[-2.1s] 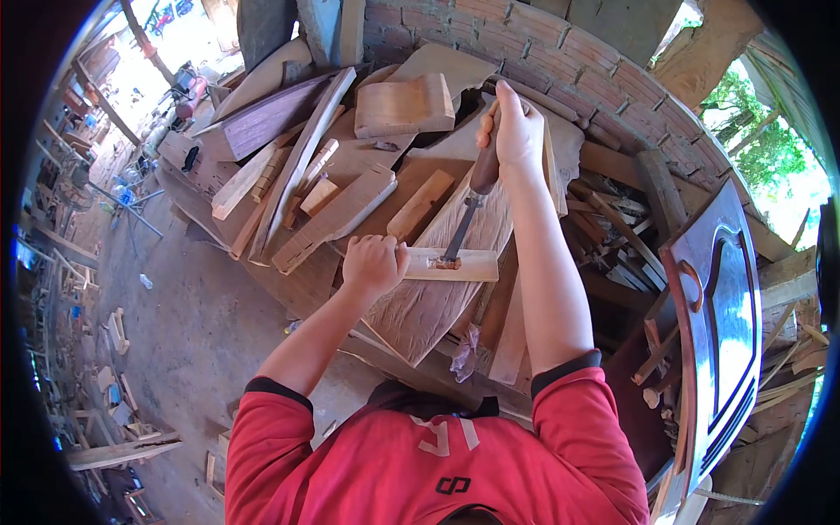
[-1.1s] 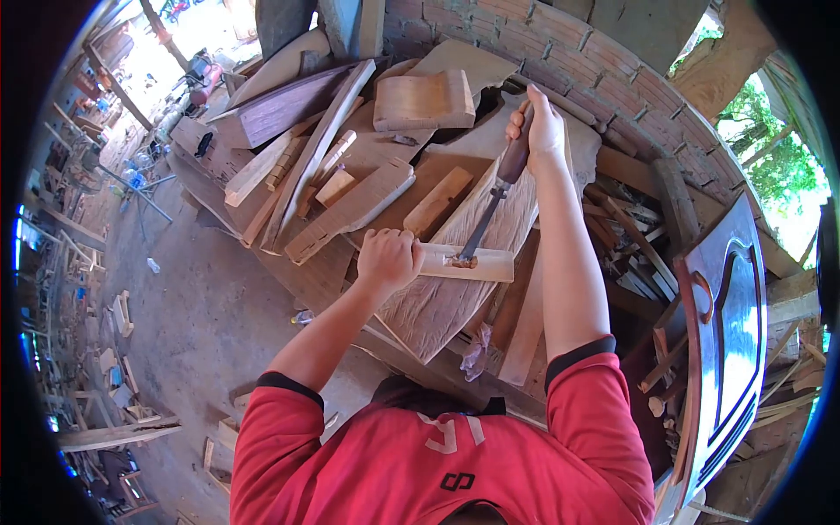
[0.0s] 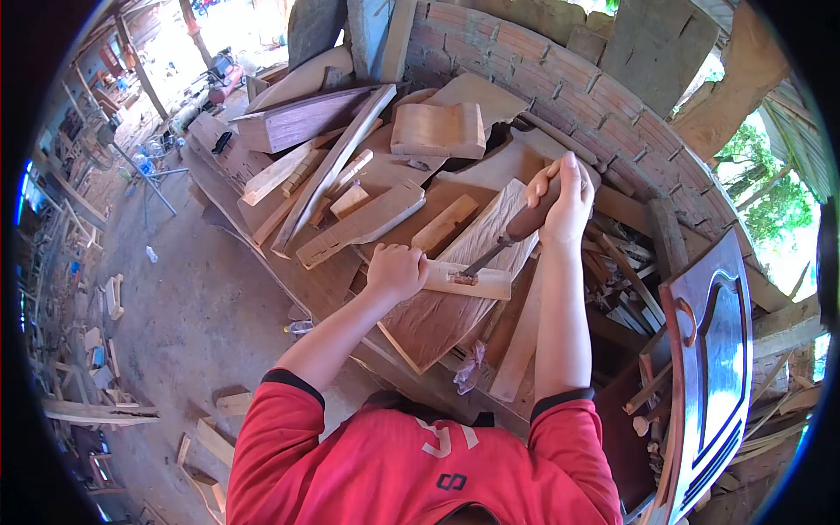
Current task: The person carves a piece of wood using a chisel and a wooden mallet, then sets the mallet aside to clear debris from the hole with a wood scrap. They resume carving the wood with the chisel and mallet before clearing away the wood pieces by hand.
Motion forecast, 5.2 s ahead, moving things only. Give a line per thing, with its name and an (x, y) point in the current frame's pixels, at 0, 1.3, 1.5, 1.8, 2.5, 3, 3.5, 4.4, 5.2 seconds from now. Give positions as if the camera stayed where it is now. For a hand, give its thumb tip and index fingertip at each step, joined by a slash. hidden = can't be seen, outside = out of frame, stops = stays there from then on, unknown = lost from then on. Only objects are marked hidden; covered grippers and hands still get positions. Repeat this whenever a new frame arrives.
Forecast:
wood-handled chisel: (514, 231) (528, 245) (524, 248) (515, 245) (499, 214) (491, 210) (500, 214) (506, 222) (499, 230)
right hand: (571, 154)/(554, 177) (609, 201)/(584, 210) (602, 200)/(579, 211) (584, 187)/(562, 201) (533, 127)/(519, 149) (513, 115)/(504, 142) (531, 118)/(524, 146) (552, 138)/(532, 156) (536, 143)/(515, 166)

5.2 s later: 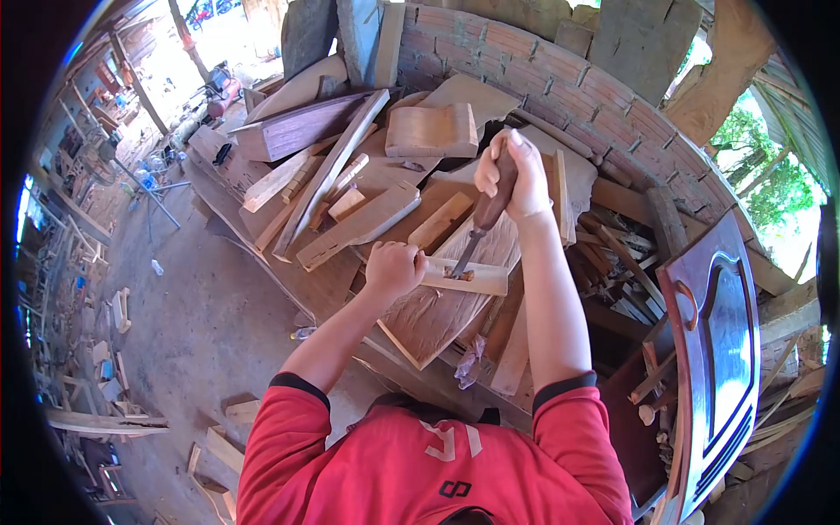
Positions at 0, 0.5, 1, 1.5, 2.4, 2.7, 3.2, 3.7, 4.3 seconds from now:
wood-handled chisel: (484, 218) (495, 206) (483, 229) (483, 231) (511, 229) (503, 228) (489, 227) stops
long flat wooden batten: (518, 339) (518, 339) (518, 339) (518, 339) (518, 339) (518, 339) (522, 328) (536, 328) (613, 296)
left hand: (420, 254)/(411, 261) (419, 254)/(411, 260) (418, 254)/(410, 260) (422, 256)/(410, 258) (525, 240)/(526, 225) (521, 239)/(515, 226) (513, 235)/(508, 227) (520, 242)/(507, 241) (518, 239)/(508, 234)
right hand: (514, 131)/(497, 155) (541, 116)/(523, 139) (527, 158)/(510, 179) (516, 163)/(501, 180) (565, 241)/(540, 211) (533, 323)/(560, 317) (509, 332)/(530, 332) (517, 338)/(539, 333) (573, 326)/(599, 306)

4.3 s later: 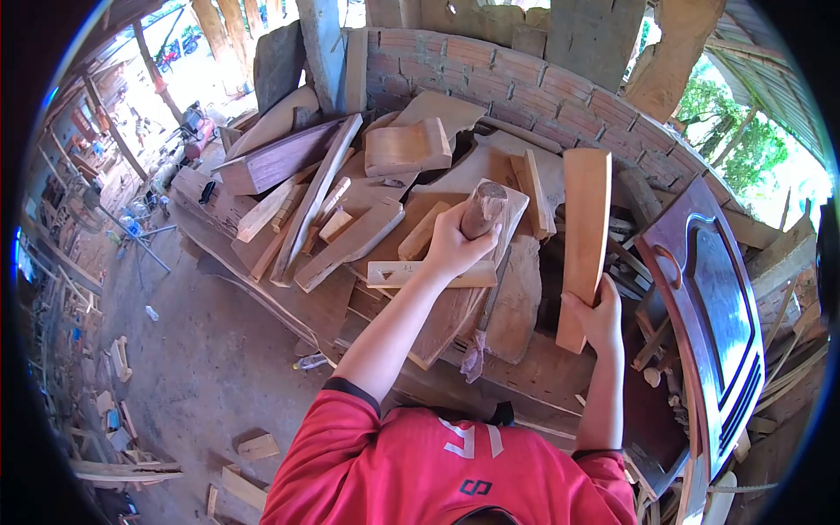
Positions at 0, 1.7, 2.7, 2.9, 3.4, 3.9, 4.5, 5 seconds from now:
wood-handled chisel: (474, 224) (481, 231) (485, 218) (486, 219) (486, 218) (478, 218) (467, 206) (461, 196)
long flat wooden batten: (584, 249) (541, 238) (523, 315) (514, 314) stops
left hand: (498, 227)/(488, 225) (499, 241)/(496, 224) (500, 226)/(496, 214) (500, 227)/(494, 213) (498, 226)/(495, 207) (465, 256)/(447, 229) (440, 280)/(411, 259) (439, 280)/(412, 260)
right hand: (562, 301)/(584, 280) (571, 281)/(589, 241) (521, 313)/(531, 327) (513, 311)/(528, 310) (527, 277)/(541, 257) (482, 182)/(486, 179) (485, 135)/(478, 154) (474, 119)/(470, 141)

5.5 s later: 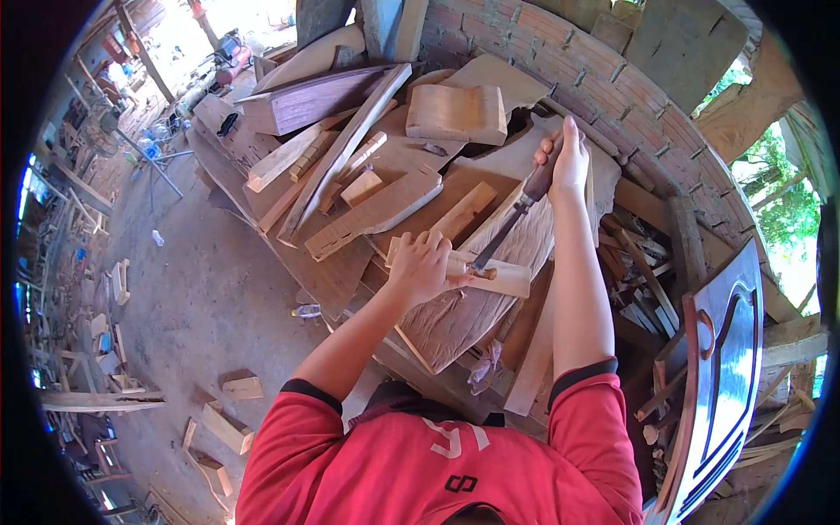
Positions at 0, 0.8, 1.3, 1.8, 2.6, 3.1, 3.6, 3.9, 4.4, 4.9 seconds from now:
wood-handled chisel: (528, 198) (535, 231) (513, 237) (503, 231) (497, 204) (528, 220) (561, 276) (531, 331) (535, 265) (490, 243)
pale wood block with carved slot: (461, 269) (468, 273) (471, 275) (472, 275) (473, 272) (470, 277) (455, 270) (416, 263) (330, 152) (340, 158)
left hand: (469, 281)/(441, 248) (475, 287)/(466, 234) (474, 285)/(468, 239) (475, 285)/(467, 242) (471, 290)/(466, 246) (469, 296)/(473, 251) (453, 289)/(462, 243) (406, 290)/(420, 253) (334, 182)/(319, 166) (344, 183)/(330, 165)
right hand: (571, 118)/(558, 136) (602, 176)/(584, 176) (543, 198)/(538, 196) (530, 189)/(525, 189) (526, 128)/(512, 146) (600, 169)/(567, 176) (636, 279)/(621, 264) (569, 375)/(571, 362) (554, 296)/(556, 287) (453, 257)/(479, 234)

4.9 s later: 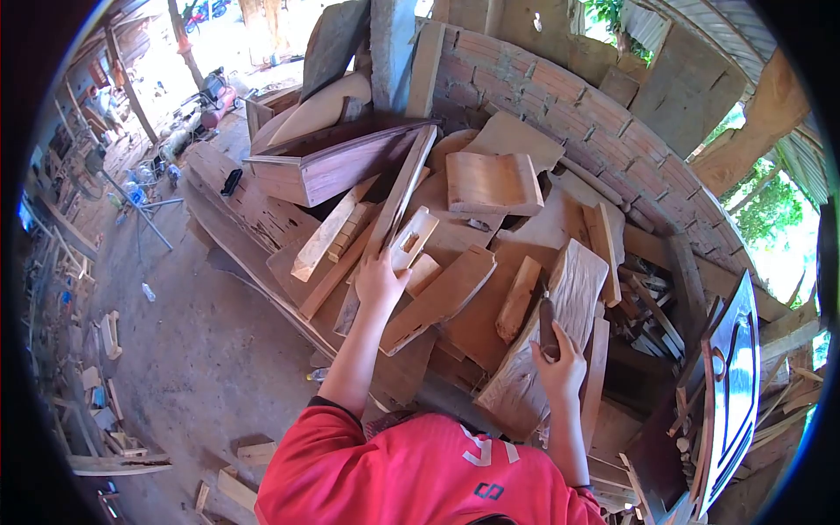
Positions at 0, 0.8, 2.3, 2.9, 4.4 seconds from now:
wood-handled chisel: (547, 319) (518, 314) (518, 314) (520, 315) hidden
left hand: (407, 272)/(386, 250) (390, 301)/(382, 271) (502, 403)/(485, 339) (528, 350)/(499, 330) (524, 322)/(519, 285)
right hand: (536, 345)/(558, 323) (515, 358)/(523, 340) (526, 418)/(552, 401) stops

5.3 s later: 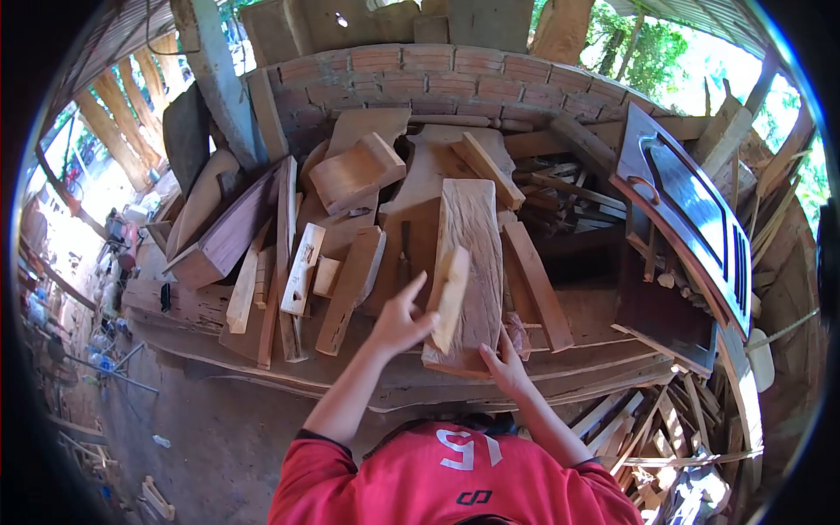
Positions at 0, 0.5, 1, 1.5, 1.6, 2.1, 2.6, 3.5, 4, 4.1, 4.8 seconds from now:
short orange-brown wood block: (450, 299) (484, 326) (493, 361) (486, 247) (483, 204) (481, 293) (467, 250) (444, 350) (449, 180) (447, 206) (461, 239)
left hand: (434, 319)/(420, 275) (489, 372)/(459, 316) (505, 404)/(475, 359) (502, 282)/(474, 253) (497, 236)/(477, 230) (497, 338)/(466, 290) (484, 287)/(456, 244) (465, 400)/(447, 349) (463, 203)/(446, 174) (459, 239)/(446, 200) (474, 276)/(458, 234)
right hand: (482, 346)/(497, 320) (510, 284)/(527, 263) (472, 324)/(493, 293) (469, 219)/(479, 204) (467, 185)/(475, 175) (458, 265)/(476, 243) (452, 223)/(465, 210) (429, 318)/(447, 295) (437, 162)/(447, 154) (439, 179)/(455, 167) (446, 215)/(458, 202)

